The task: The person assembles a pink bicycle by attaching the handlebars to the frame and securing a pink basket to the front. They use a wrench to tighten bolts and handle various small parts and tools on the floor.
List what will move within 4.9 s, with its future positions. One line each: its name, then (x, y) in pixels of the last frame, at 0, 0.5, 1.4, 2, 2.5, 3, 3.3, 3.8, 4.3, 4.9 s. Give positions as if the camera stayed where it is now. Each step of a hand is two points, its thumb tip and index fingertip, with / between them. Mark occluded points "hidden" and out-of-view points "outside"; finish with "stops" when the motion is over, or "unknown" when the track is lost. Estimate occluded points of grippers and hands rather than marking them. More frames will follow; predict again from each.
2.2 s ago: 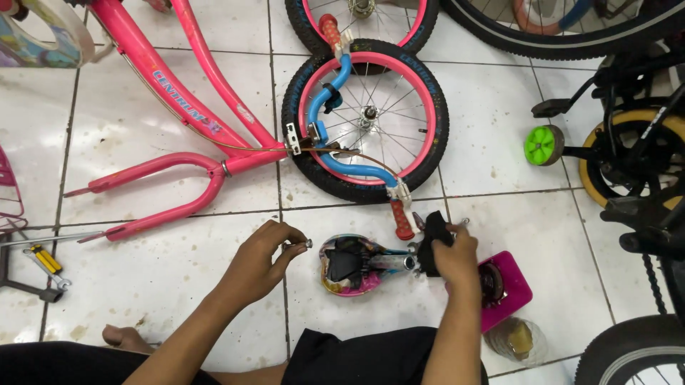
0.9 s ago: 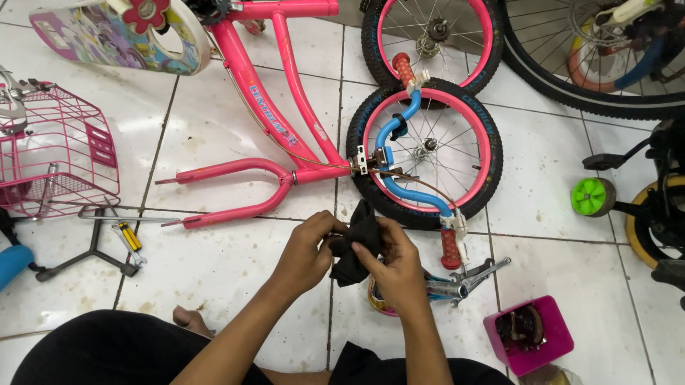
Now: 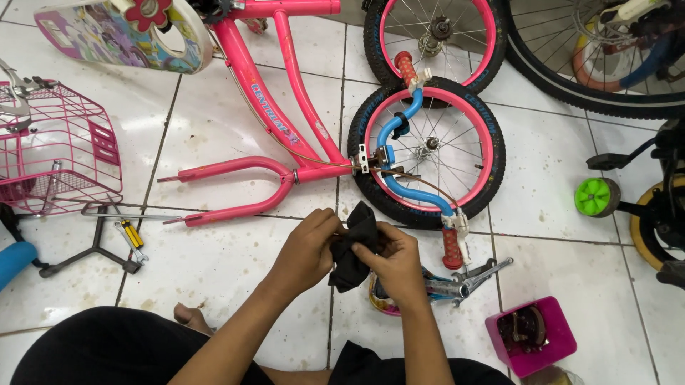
right hand: (351, 250)/(358, 231) (357, 225)/(355, 225) (351, 226)/(338, 238) (341, 243)/(335, 228) (345, 230)/(339, 235) (348, 228)/(343, 226) (342, 236)/(344, 228) (347, 229)/(341, 237) (345, 229)/(343, 240) (348, 222)/(342, 252)

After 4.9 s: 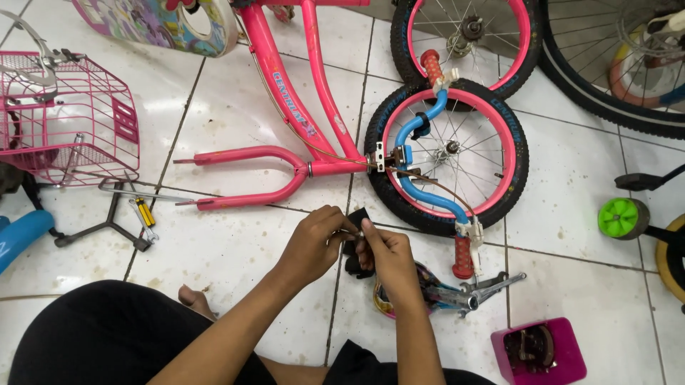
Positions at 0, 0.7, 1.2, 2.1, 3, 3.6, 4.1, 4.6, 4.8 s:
small metal bolt: (349, 233) (347, 231) (347, 232) (224, 223) (126, 251) (96, 248) stops
pink bicycle frame with fork and blue handlebars: (295, 105) (295, 105) (295, 105) (295, 105) (295, 105) (295, 105) (295, 105) (304, 109) (309, 114)
left hand: (349, 234)/(350, 235) (347, 232)/(350, 234) (342, 228)/(350, 235) (200, 227)/(203, 222) (101, 261)/(108, 252) (137, 220)/(136, 220) (292, 174)/(290, 160) (302, 201)/(296, 152) (306, 198)/(303, 156)
right hand: (366, 221)/(357, 251) (355, 238)/(356, 232) (357, 234)/(350, 238) (224, 222)/(217, 227) (128, 251)/(124, 243) (201, 202)/(194, 195) (332, 172)/(329, 165) (342, 135)/(350, 122) (336, 132)/(341, 135)

